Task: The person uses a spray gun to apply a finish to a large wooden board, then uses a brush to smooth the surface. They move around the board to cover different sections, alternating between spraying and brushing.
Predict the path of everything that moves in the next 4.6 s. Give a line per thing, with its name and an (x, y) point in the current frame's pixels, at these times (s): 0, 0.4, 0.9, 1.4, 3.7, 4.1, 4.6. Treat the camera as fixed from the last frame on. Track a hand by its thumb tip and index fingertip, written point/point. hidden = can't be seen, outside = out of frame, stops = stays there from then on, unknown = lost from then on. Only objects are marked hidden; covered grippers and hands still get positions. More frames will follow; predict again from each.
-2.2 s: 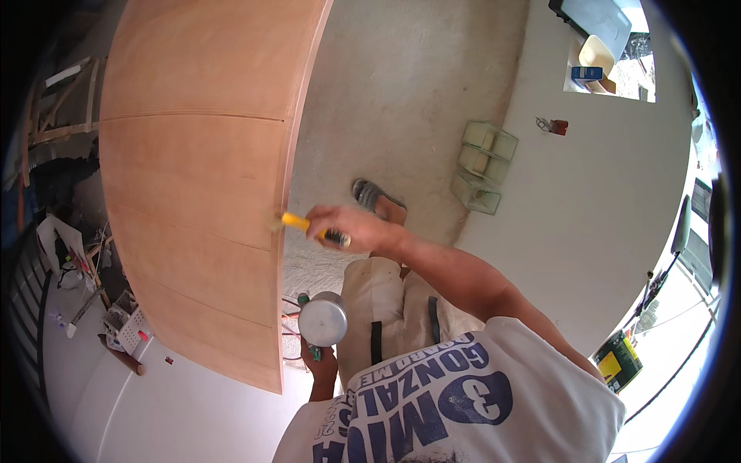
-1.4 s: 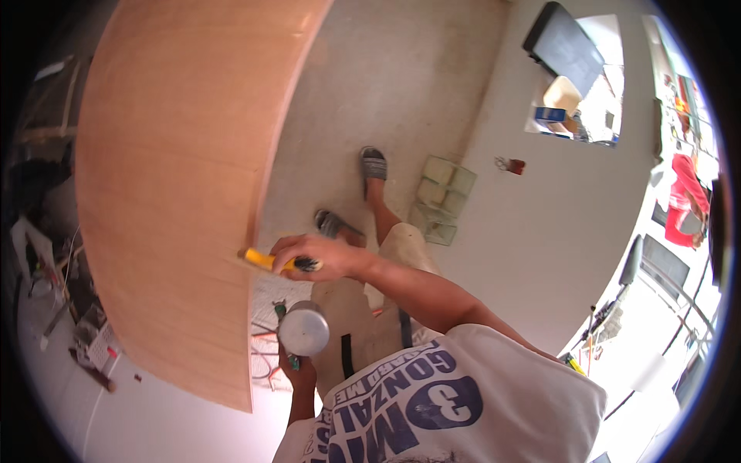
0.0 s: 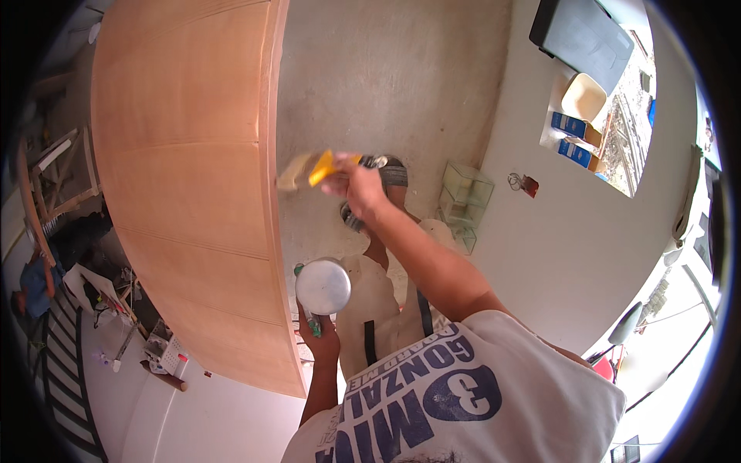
yellow-handled paintbrush: (321, 169) (333, 83) (334, 28) (282, 24) outside outside (314, 11)
spray gun with metal cup: (318, 293) (316, 254) (314, 212) (316, 230) (405, 107) (396, 33) (337, 181)
dark red air hose: hidden hidden hidden hidden (295, 233) (290, 145) (294, 137)
left hand: (322, 311)/(304, 297) (323, 272)/(312, 265) (315, 236)/(295, 217) (309, 247)/(292, 224) (395, 141)/(353, 129) (393, 64)/(352, 60) (359, 203)/(349, 199)
right hand: (335, 155)/(333, 151) (348, 85)/(345, 82) (354, 15)/(352, 16) (312, 29)/(303, 19) outside outside outside/(335, 4)

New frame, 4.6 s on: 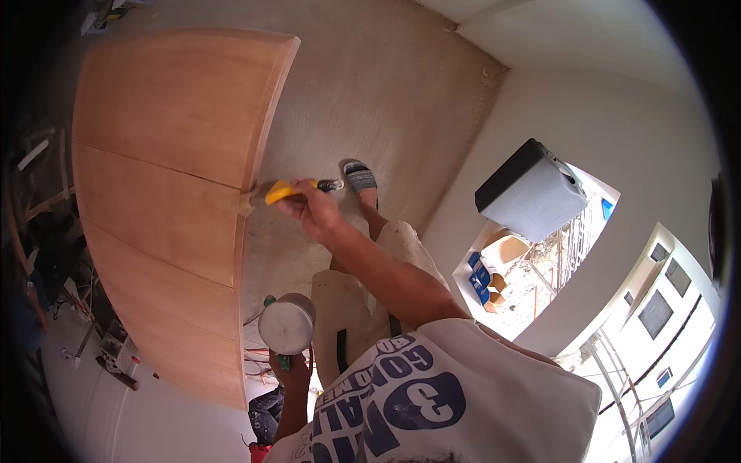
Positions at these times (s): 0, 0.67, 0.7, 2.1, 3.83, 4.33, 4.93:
yellow-handled paintbrush: (278, 192) (323, 117) (311, 140) (380, 13) (232, 371) (239, 403) (254, 415)
spray gun with metal cup: (285, 330) (315, 270) (315, 268) (335, 246) (306, 429) (305, 442) (270, 451)
dark red air hose: (262, 317) (265, 309) (263, 310) (262, 320) (264, 394) (313, 442) (288, 453)
left hand: (296, 347)/(291, 342) (309, 294)/(286, 273) (310, 292)/(287, 271) (323, 286)/(294, 270) (319, 430)/(316, 428) (310, 445)/(312, 442) (277, 454)/(277, 452)
right hand: (301, 183)/(297, 181) (339, 110)/(335, 109) (329, 113)/(326, 111) (368, 17)/(366, 14) (249, 377)/(246, 375) (252, 404)/(250, 404) (255, 418)/(255, 415)

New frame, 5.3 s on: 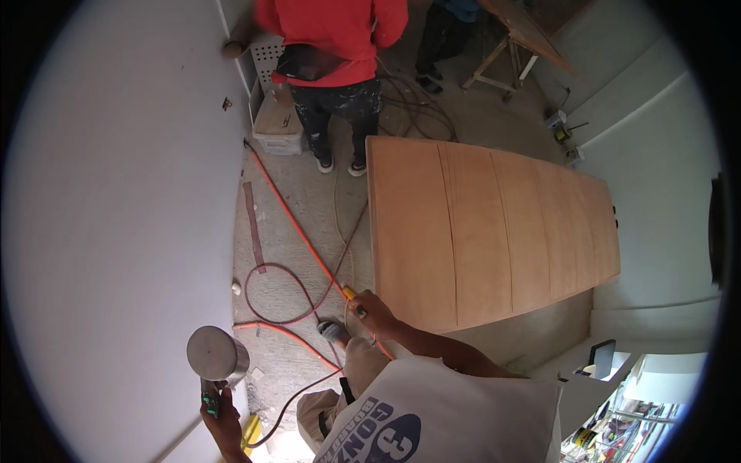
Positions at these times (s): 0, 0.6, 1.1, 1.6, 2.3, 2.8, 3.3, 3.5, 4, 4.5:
yellow-handled paintbrush: (352, 297) (381, 340) (336, 400) (365, 330) (377, 362) (342, 366) hidden hidden hidden hidden
spray gun with metal cup: (215, 366) (201, 255) (158, 144) (285, 161) (344, 147) (382, 140) (379, 129) (370, 110) (327, 55) (297, 40)
dark red air hose: (285, 412) (221, 324) (136, 293) hidden hidden hidden (359, 178) (361, 176) (295, 127) (368, 85)
left hand: (224, 390)/(223, 386) (185, 283)/(186, 274) (147, 181)/(147, 183) (252, 185)/(259, 174) (349, 164)/(357, 159) (375, 159)/(379, 153) (354, 142)/(354, 133) (350, 124)/(347, 117) (318, 67)/(313, 66) (292, 46)/(289, 49)
right hand: (354, 317)/(353, 313) (367, 339)/(378, 345) (324, 390)/(331, 400) (353, 330)/(353, 338) (370, 353)/(368, 361) (336, 356)/(332, 366) (365, 343)/(357, 355) (382, 322)/(375, 337) (376, 257)/(379, 267) (378, 129)/(385, 137)

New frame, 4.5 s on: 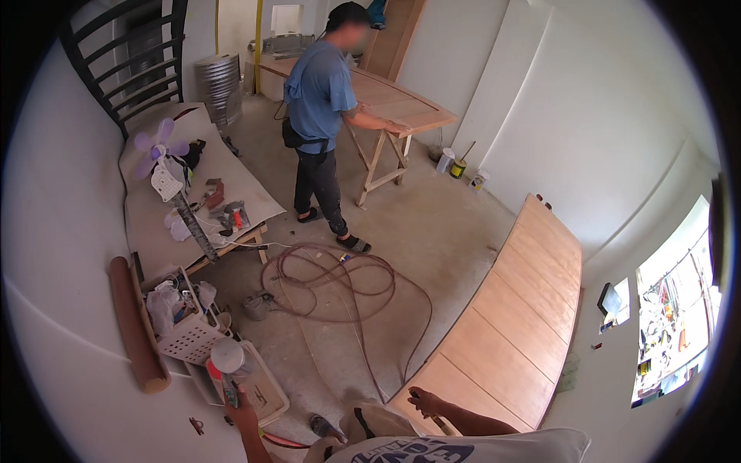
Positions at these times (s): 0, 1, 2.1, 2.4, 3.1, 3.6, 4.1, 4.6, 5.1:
yellow-handled paintbrush: hidden hidden (452, 315) (465, 289) (484, 242) (529, 203) (507, 172) (486, 146) (497, 180)
spray gun with metal cup: (230, 366) (307, 201) (502, 160) (518, 148) (516, 124) (485, 129) (484, 125) (474, 102) (454, 142)
dark red air hose: (376, 382) (311, 282) (488, 234) (479, 174) (496, 154) (492, 152) (472, 151) (489, 134) (481, 164)
left hand: (242, 387)/(234, 383) (290, 219)/(291, 213) (491, 161)/(488, 164) (509, 149)/(506, 151) (509, 128)/(505, 130) (485, 133)/(480, 132) (481, 130)/(476, 125) (475, 108)/(469, 104) (459, 145)/(453, 143)
right hand: (408, 400)/(411, 392) (406, 321)/(406, 319) (466, 294)/(464, 301) (463, 297)/(460, 304) (486, 237)/(483, 242) (522, 197)/(522, 200) (500, 150)/(499, 152) (476, 141)/(475, 142) (484, 177)/(488, 180)

